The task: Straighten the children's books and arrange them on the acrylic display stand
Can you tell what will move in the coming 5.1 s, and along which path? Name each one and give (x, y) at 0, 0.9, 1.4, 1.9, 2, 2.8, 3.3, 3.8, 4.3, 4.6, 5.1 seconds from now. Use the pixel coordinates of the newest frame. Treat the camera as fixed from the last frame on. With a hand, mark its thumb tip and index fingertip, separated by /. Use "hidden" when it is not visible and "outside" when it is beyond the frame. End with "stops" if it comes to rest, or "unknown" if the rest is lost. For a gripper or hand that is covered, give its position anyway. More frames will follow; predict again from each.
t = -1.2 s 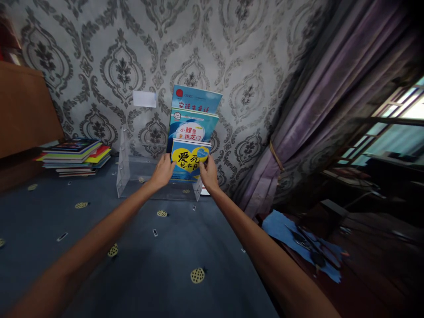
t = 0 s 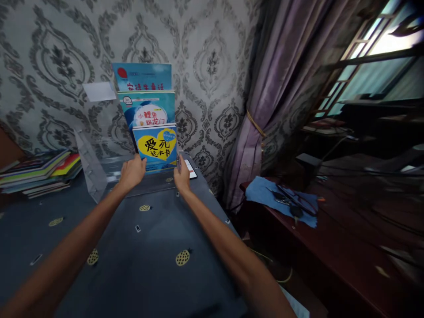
left hand: (144, 160)/(140, 160) (144, 161)/(140, 161) (144, 161)/(143, 162) (142, 152)/(139, 138) (143, 152)/(140, 137) (126, 200)/(134, 197) (131, 209)/(138, 207) (143, 162)/(139, 146) (76, 176)/(87, 172) (36, 171)/(34, 166) (37, 171)/(38, 173)
right hand: (175, 168)/(177, 154) (172, 166)/(173, 149) (172, 164)/(175, 145) (168, 145)/(174, 128) (167, 143)/(172, 126) (169, 176)/(170, 169) (163, 192)/(161, 186) unknown

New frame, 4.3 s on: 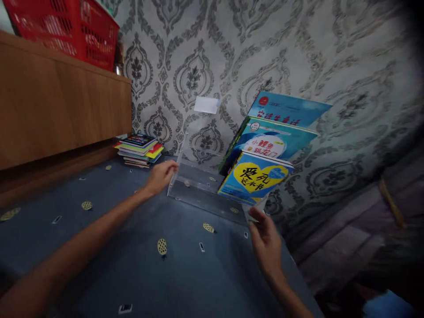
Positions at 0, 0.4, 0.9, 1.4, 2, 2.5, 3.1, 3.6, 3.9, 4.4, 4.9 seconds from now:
black book with colorful pictures and blue trim: (138, 140) (138, 140) (140, 141) (140, 142) (138, 142) (137, 142) (132, 151) (125, 195) (125, 195) (125, 194) (121, 209)
left hand: (172, 168)/(178, 168) (142, 148)/(141, 143) (141, 147)/(138, 148) (136, 149)/(139, 149) (141, 150)/(140, 150) (141, 148)/(139, 148) (130, 159)/(127, 156) unknown
right hand: (250, 220)/(251, 209) (230, 237)/(223, 228) (227, 238)/(220, 233) (227, 238)/(219, 235) (226, 238)/(218, 236) (226, 238)/(218, 236) (225, 239)/(217, 237) (224, 241)/(217, 238) stops

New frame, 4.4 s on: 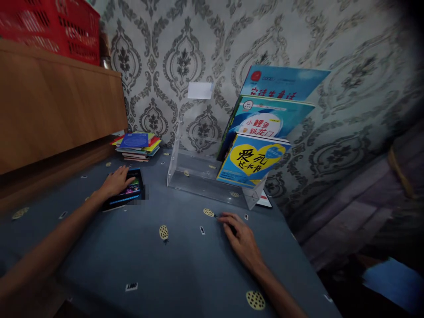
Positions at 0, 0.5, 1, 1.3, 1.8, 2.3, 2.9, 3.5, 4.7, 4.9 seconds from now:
black book with colorful pictures and blue trim: (125, 189) (123, 203) (170, 240) (202, 241) stops
left hand: (135, 177)/(133, 170) (136, 193)/(136, 182) (187, 232)/(188, 212) (217, 230)/(214, 213) (209, 221)/(213, 213) (209, 222)/(207, 210) (209, 222)/(207, 210) (209, 223)/(207, 213) (214, 234)/(212, 224) (215, 233)/(213, 225)
right hand: (224, 223)/(216, 222) (223, 225)/(214, 223) (223, 229)/(214, 223) (235, 224)/(225, 218) (217, 231)/(215, 215) (217, 233)/(219, 215) (218, 233)/(219, 215) stops

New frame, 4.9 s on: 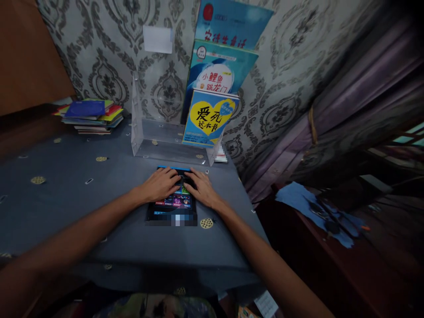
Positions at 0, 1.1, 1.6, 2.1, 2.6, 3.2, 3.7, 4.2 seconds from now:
black book with colorful pictures and blue trim: (172, 195) (175, 195) (168, 228) (165, 230) (160, 210) (155, 198) (152, 187) (152, 188)
left hand: (180, 185)/(180, 180) (173, 226)/(182, 196) (146, 278)/(178, 230) (136, 273)/(172, 232) (161, 208)/(164, 193) (179, 205)/(181, 184) (178, 191)/(175, 188) (179, 185)/(172, 187)
right hand: (184, 183)/(184, 172) (188, 186)/(183, 179) (187, 233)/(181, 210) (186, 270)/(176, 225) (173, 215)/(168, 201) (192, 178)/(185, 172) (193, 180)/(185, 172) (194, 182)/(186, 169)

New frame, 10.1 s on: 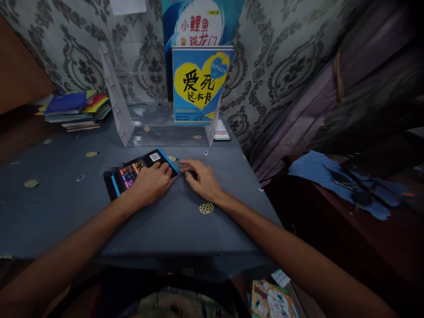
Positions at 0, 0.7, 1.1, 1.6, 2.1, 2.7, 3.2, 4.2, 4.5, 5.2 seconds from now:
black book with colorful pictures and blue trim: (142, 178) (142, 178) (142, 178) (143, 178) (139, 179) (150, 172) (151, 169) (148, 172) stops
left hand: (174, 178)/(167, 175) (171, 175)/(167, 175) (171, 175)/(167, 176) (172, 176)/(168, 176) (152, 170)/(151, 167) (147, 167)/(138, 167) (156, 175)/(150, 172) (164, 192)/(161, 189) (164, 191)/(160, 190) (161, 190)/(160, 190)
right hand: (187, 173)/(177, 163) (187, 172)/(178, 162) (187, 171)/(178, 161) (186, 174)/(173, 166) (181, 181)/(172, 173) (170, 160)/(169, 152) (169, 158)/(169, 150) (175, 183)/(166, 177) (173, 186)/(159, 176) (175, 186)/(162, 176)

